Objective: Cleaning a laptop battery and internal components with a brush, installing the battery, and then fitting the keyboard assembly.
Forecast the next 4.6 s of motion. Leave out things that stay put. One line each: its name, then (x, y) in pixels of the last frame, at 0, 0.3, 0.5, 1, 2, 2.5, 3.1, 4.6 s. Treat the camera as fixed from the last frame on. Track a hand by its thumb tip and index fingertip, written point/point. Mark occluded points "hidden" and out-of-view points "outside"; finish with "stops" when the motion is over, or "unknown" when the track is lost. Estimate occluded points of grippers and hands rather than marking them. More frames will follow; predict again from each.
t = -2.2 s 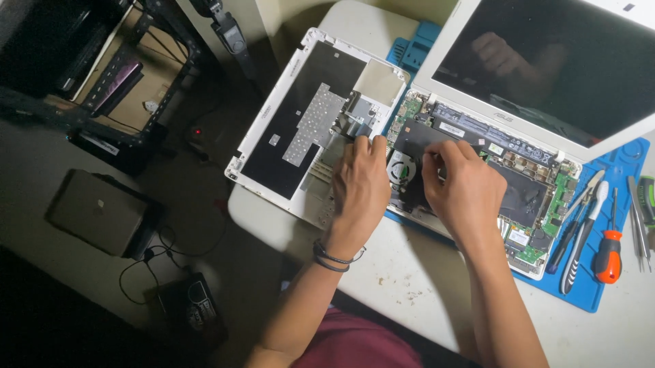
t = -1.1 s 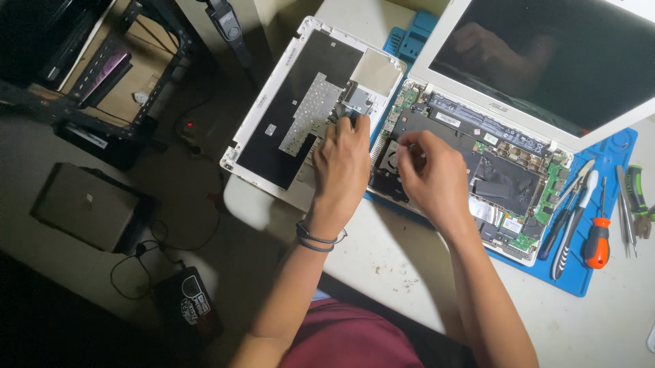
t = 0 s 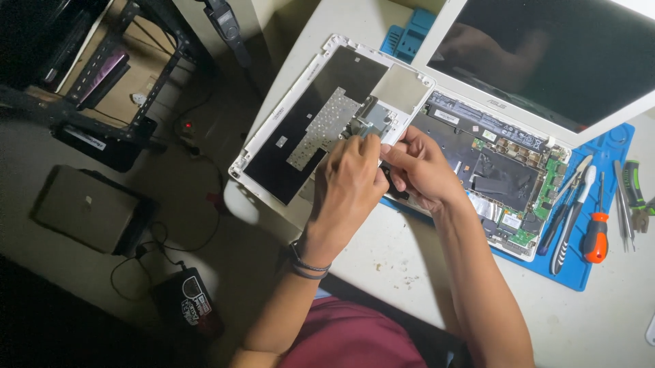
white laptop keyboard assembly: (327, 133) (345, 137) (368, 139) (379, 147) (377, 143) (419, 127) (500, 135) (468, 175)
left hand: (372, 167)/(373, 155) (371, 176)/(384, 166) (388, 178)/(404, 175) (387, 188)/(407, 188) (417, 191)/(408, 157) (469, 159)/(452, 83) (542, 88)/(565, 56) (487, 149)/(504, 134)
right hand: (381, 146)/(385, 145) (394, 164)/(397, 152) (410, 167)/(412, 151) (535, 122)/(445, 122) (458, 174)/(439, 132) (498, 193)/(480, 150) (570, 214)/(558, 160) (587, 185)/(592, 186)

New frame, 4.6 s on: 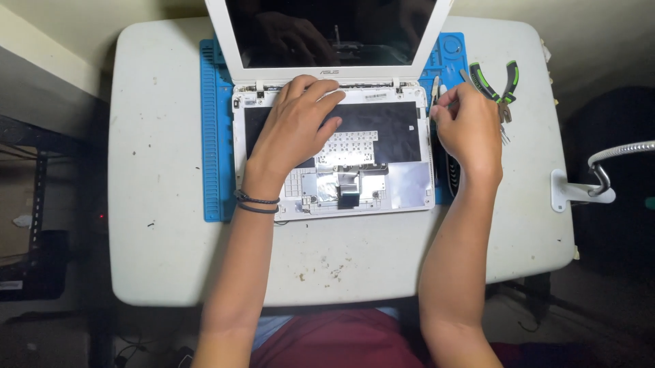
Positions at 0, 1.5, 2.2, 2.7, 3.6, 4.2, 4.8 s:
black precision screwdriver with blue cap: (447, 158) (443, 138) (463, 126) (395, 131) (334, 78) (331, 86) (236, 68)
white and black toothbrush: (451, 164) (451, 164) (451, 164) (451, 164) (447, 128) (410, 95) (384, 109)
left hand: (337, 121)/(343, 100) (319, 110)/(336, 88) (326, 97)/(334, 61) (346, 107)/(345, 109) (272, 85)/(282, 83) (279, 85)/(284, 89) (247, 69)/(264, 71)
right hand: (438, 109)/(444, 108) (451, 124)/(447, 134) (454, 104)/(463, 98) (406, 100)/(383, 124) (456, 121)/(454, 122) (389, 86)/(396, 88) (384, 96)/(373, 94)

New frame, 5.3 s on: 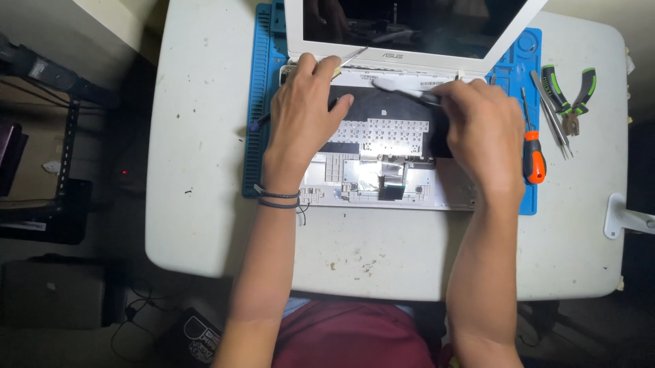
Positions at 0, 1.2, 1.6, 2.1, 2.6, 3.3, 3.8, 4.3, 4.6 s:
black precision screwdriver with blue cap: (305, 90) (309, 87) (309, 86) (306, 98) (340, 114) (343, 129) stops
white and black toothbrush: (430, 97) (399, 97) (413, 91) (409, 85) (451, 78) (353, 68) (339, 66) (341, 72) (346, 72)
left hand: (348, 96)/(335, 64) (355, 107)/(332, 64) (355, 107)/(334, 63) (356, 106)/(325, 89) (381, 129)/(364, 107) (385, 141)/(364, 108) (359, 129)/(366, 115) (381, 139)/(368, 117) (383, 139)/(368, 116)
right hand: (452, 97)/(437, 95) (413, 99)/(405, 98) (427, 91)/(422, 90) (423, 84)/(417, 84) (470, 82)/(459, 82) (373, 67)/(366, 70) (360, 62)/(351, 64) (357, 68)/(355, 71) (365, 68)/(360, 71)

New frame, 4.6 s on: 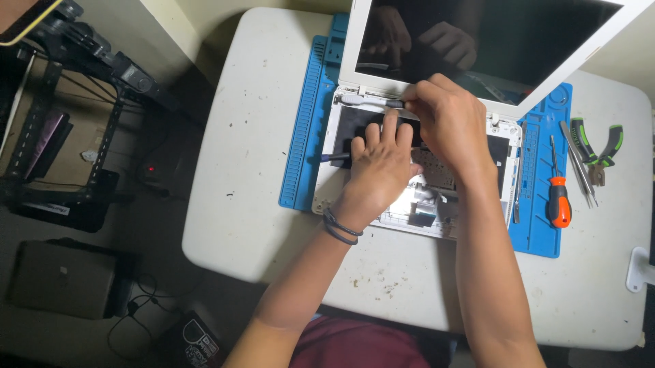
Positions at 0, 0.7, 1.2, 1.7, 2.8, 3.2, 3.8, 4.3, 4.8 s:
white and black toothbrush: (397, 103) (397, 103) (389, 107) (384, 109) (386, 110) (389, 111) (402, 106) (392, 104) (392, 106)
right hand: (411, 101)/(407, 103) (406, 96)/(409, 105) (397, 100)/(399, 108) (395, 104)/(395, 113) (402, 112)/(399, 116) (407, 113)/(403, 120) (425, 105)/(415, 114) (415, 106)/(407, 117) (415, 108)/(407, 116)

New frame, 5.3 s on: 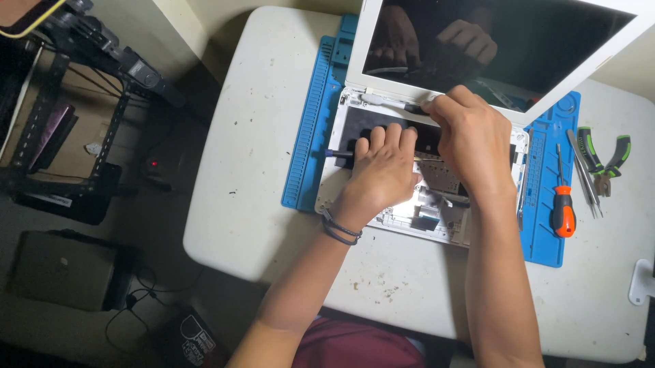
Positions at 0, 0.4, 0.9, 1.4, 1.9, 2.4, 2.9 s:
white and black toothbrush: (418, 109) (417, 109) (394, 107) (422, 113) (454, 125) (465, 128) (466, 128)
right hand: (442, 110)/(431, 118) (439, 111)/(429, 118) (412, 113)/(405, 118) (442, 114)/(434, 121) (468, 129)/(465, 134) (480, 130)/(472, 133) (482, 130)/(473, 133)

